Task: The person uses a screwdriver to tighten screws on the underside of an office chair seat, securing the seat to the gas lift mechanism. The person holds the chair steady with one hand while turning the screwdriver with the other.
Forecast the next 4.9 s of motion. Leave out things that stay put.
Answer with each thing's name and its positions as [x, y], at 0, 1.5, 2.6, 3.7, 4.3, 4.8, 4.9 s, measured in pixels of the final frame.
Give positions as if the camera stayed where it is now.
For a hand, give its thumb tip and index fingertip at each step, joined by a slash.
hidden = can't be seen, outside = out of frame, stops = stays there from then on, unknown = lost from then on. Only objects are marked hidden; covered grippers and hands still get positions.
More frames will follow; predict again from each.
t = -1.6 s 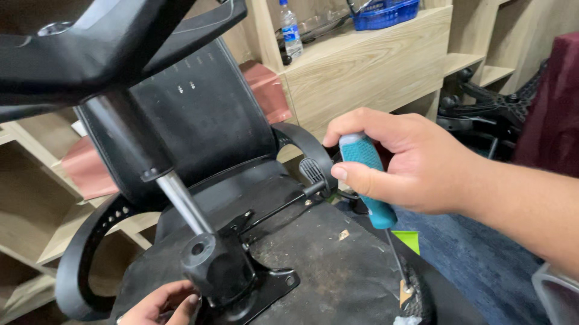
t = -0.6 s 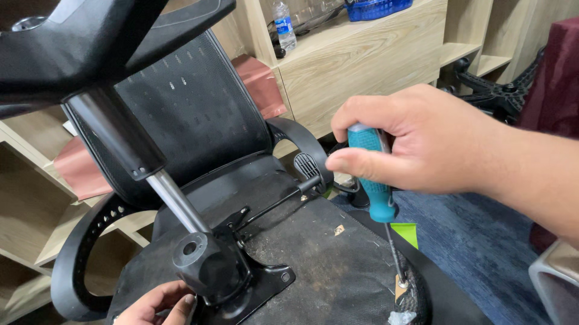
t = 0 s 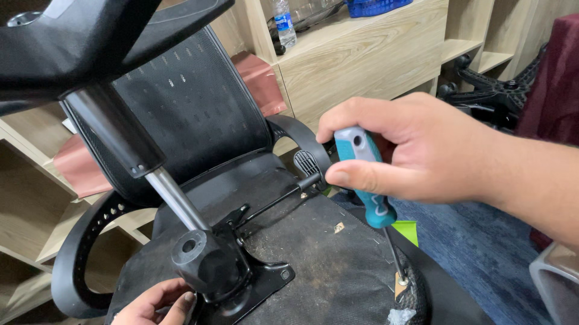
left hand: [188, 292]/[187, 282] [191, 292]/[190, 283] [200, 263]/[204, 243] [334, 229]/[326, 213] stops
right hand: [349, 176]/[329, 143] [365, 141]/[320, 135] [338, 172]/[314, 138] [341, 175]/[325, 139] [348, 181]/[329, 143] [365, 148]/[328, 125] [350, 168]/[323, 133]

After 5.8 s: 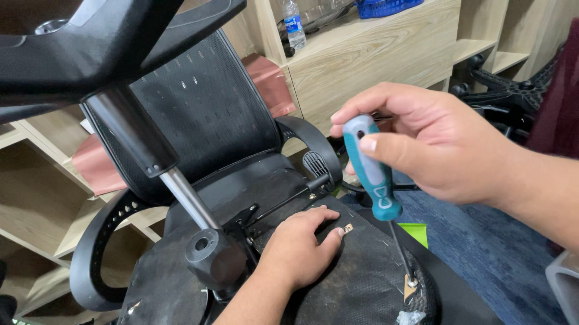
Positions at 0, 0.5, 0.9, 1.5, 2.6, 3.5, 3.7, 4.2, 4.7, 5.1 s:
left hand: [342, 231]/[334, 214] [341, 232]/[334, 215] [341, 232]/[334, 216] [342, 233]/[334, 216] [339, 234]/[334, 217] [341, 233]/[335, 216] [339, 234]/[334, 218] [340, 229]/[336, 212] [351, 187]/[380, 181] [376, 206]/[391, 187]
right hand: [368, 144]/[339, 124] [364, 166]/[337, 126] [393, 143]/[342, 126] [361, 160]/[332, 122] [365, 150]/[335, 125] [357, 165]/[340, 124] [371, 149]/[357, 119] [390, 140]/[345, 116] [381, 137]/[339, 116] [364, 152]/[334, 123]

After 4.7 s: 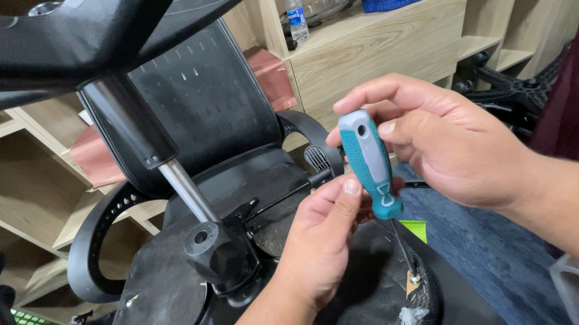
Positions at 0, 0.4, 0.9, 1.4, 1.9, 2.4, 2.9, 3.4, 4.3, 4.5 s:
teal and gray screwdriver: [384, 193] [384, 193] [391, 193] [395, 190] [391, 189] [392, 187] [397, 184] [389, 187] [397, 190] [396, 184]
left hand: [356, 180]/[386, 175] [382, 201]/[397, 182] [411, 245]/[425, 250] [410, 281]/[409, 265] [418, 288]/[413, 277] [419, 289]/[418, 272] stops
right hand: [389, 129]/[345, 108] [371, 144]/[340, 115] [370, 156]/[346, 117] [390, 127]/[353, 109] [389, 118]/[356, 108] [381, 131]/[350, 103] [391, 121]/[353, 105] [374, 145]/[349, 100] [370, 150]/[346, 113] [399, 119]/[359, 93]

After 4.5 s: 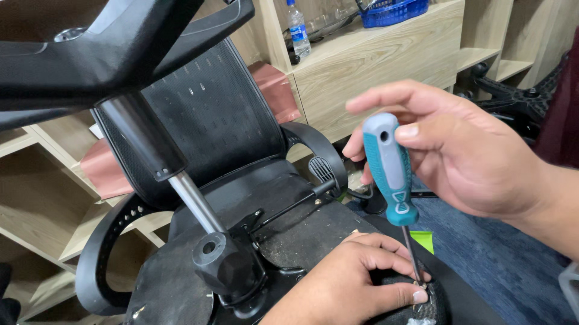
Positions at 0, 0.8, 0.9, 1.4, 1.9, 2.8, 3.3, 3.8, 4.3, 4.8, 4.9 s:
right hand: [400, 137]/[362, 111] [380, 166]/[354, 126] [389, 155]/[354, 121] [385, 160]/[352, 125] [380, 164]/[351, 126] [371, 171]/[338, 126] [368, 172]/[349, 128] [399, 135]/[356, 126] [393, 141]/[351, 113] [388, 144]/[349, 117] [391, 142]/[350, 121]

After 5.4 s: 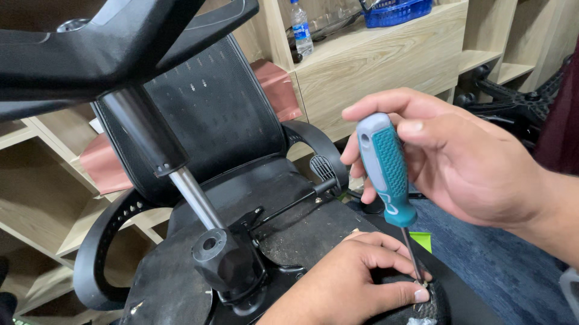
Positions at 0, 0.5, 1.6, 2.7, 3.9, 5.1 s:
right hand: [398, 129]/[352, 116] [389, 142]/[348, 114] [372, 166]/[344, 124] [374, 165]/[347, 119] [401, 127]/[361, 114] [389, 141]/[358, 114]

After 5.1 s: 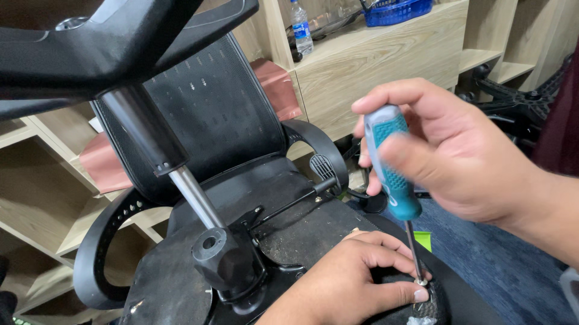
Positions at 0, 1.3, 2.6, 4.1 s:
right hand: [391, 140]/[359, 113] [390, 138]/[355, 105] [405, 132]/[376, 104] [386, 146]/[362, 95]

